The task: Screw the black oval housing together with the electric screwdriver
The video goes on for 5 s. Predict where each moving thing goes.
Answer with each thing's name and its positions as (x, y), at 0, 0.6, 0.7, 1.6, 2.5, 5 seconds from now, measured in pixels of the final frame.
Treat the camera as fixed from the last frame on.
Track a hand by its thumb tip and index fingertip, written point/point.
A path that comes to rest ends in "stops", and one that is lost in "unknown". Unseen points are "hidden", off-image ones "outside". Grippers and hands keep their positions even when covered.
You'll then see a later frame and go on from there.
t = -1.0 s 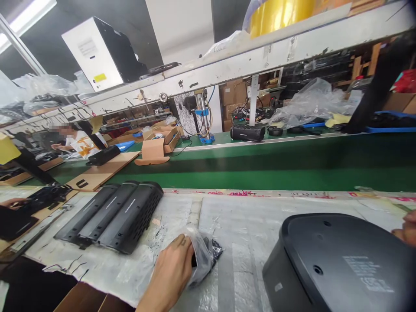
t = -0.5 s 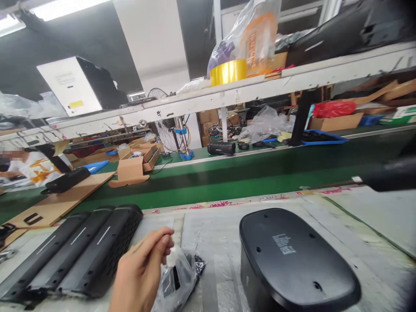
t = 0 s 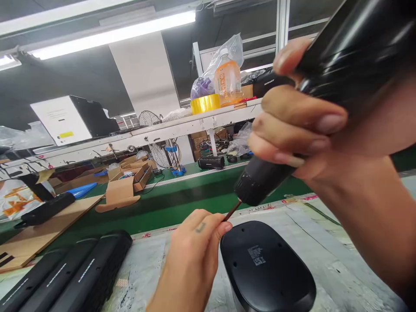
black electric screwdriver: (325, 91) (288, 86) (281, 88) (245, 113) (230, 126) (266, 91)
small black screws: (225, 219) hidden hidden (213, 233) hidden (227, 257)
left hand: (223, 223)/(229, 228) (238, 218)/(237, 227) (237, 218)/(235, 231) (210, 219)/(218, 208) (231, 226)/(238, 229) (232, 264)/(230, 264)
right hand: (408, 41)/(328, 82) outside/(260, 96) (352, 3)/(248, 101) (283, 27)/(231, 135) (262, 38)/(210, 135) unknown

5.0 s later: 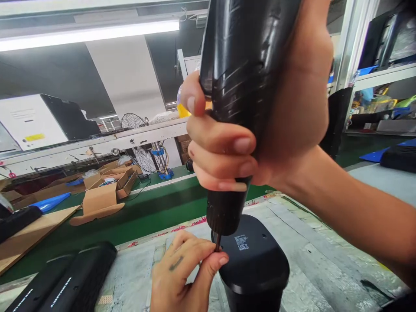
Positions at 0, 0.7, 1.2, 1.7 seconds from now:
black electric screwdriver: (240, 100) (212, 118) (195, 130) (246, 87)

